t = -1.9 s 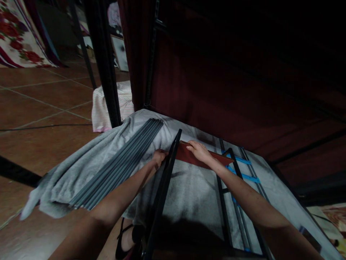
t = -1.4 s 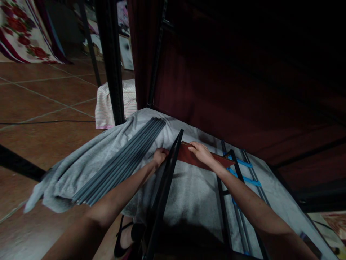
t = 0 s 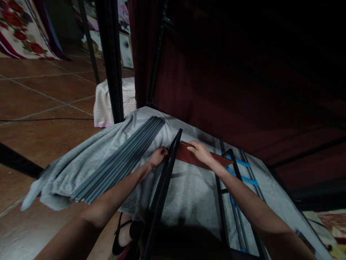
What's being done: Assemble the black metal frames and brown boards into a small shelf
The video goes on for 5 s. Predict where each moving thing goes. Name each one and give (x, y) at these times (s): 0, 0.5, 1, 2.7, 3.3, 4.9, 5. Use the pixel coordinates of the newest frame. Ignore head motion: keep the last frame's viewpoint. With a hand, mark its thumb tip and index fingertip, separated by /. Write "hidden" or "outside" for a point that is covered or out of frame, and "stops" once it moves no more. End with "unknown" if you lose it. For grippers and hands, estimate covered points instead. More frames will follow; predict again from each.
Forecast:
small shelf with black metal frames and brown boards: (200, 160) (201, 161) (201, 161) (199, 161) (203, 162) (217, 161) (218, 162)
left hand: (167, 153)/(167, 154) (167, 154)/(167, 156) (168, 155)/(168, 156) (172, 145)/(170, 148) (180, 140)/(175, 143) (212, 156)/(215, 149) (216, 156)/(219, 150)
right hand: (188, 147)/(186, 148) (188, 147)/(186, 148) (189, 148)/(186, 147) (188, 148)/(186, 148) (188, 148)/(186, 148) (247, 168)/(243, 165) (244, 170)/(240, 168)

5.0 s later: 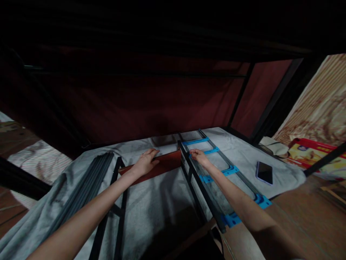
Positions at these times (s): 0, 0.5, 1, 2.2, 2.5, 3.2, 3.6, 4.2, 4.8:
small shelf with black metal frames and brown boards: (158, 166) (151, 170) (151, 170) (155, 168) (153, 167) (154, 168) (154, 168) (151, 169) (152, 172)
right hand: (190, 153)/(188, 153) (208, 165)/(206, 163) (203, 158)/(200, 157) (202, 149)/(201, 151) unknown

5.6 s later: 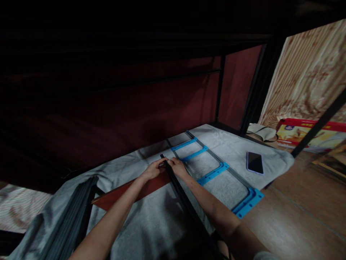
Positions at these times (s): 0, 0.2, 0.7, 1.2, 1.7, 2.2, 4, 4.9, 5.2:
small shelf with black metal frames and brown boards: (138, 191) (138, 190) (138, 190) (138, 191) (137, 191) (131, 193) (119, 199) (123, 197) (123, 197)
left hand: (165, 171)/(170, 161) (165, 170)/(169, 161) (165, 171)/(169, 161) (165, 170)/(169, 161) (164, 171)/(169, 163) (166, 171)/(171, 161) (168, 174)/(167, 162) (171, 175)/(168, 162) (173, 176)/(169, 163)
right hand: (169, 161)/(168, 166) (168, 160)/(168, 165) (169, 162)/(169, 166) (169, 162)/(167, 166) (169, 162)/(169, 167) (170, 162)/(171, 168) (175, 172)/(174, 173) (175, 172)/(174, 175) (175, 174)/(173, 177)

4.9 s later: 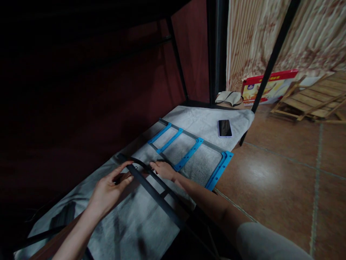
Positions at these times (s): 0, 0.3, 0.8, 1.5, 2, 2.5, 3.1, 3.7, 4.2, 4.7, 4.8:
small shelf with black metal frames and brown boards: (84, 221) (83, 222) (81, 223) (77, 227) (80, 226) (79, 226) (82, 224) (83, 223) stops

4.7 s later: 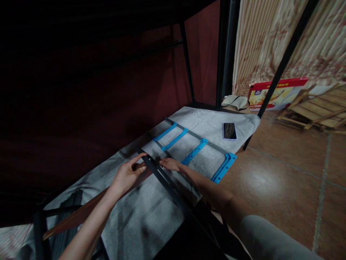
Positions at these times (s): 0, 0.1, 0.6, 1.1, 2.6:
small shelf with black metal frames and brown boards: (97, 204) (97, 204) (102, 203) (109, 199) outside
right hand: (160, 162)/(161, 166) (160, 164)/(161, 166) (159, 166)/(160, 169) (152, 154)/(148, 161) (57, 104)/(72, 120)

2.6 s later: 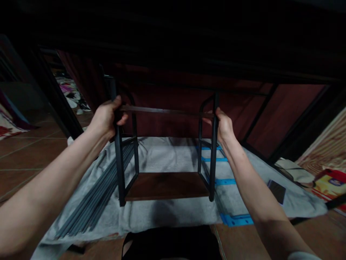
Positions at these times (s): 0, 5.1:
small shelf with black metal frames and brown boards: (168, 113) (168, 148)
right hand: (217, 106)/(211, 114) (225, 149)/(220, 154)

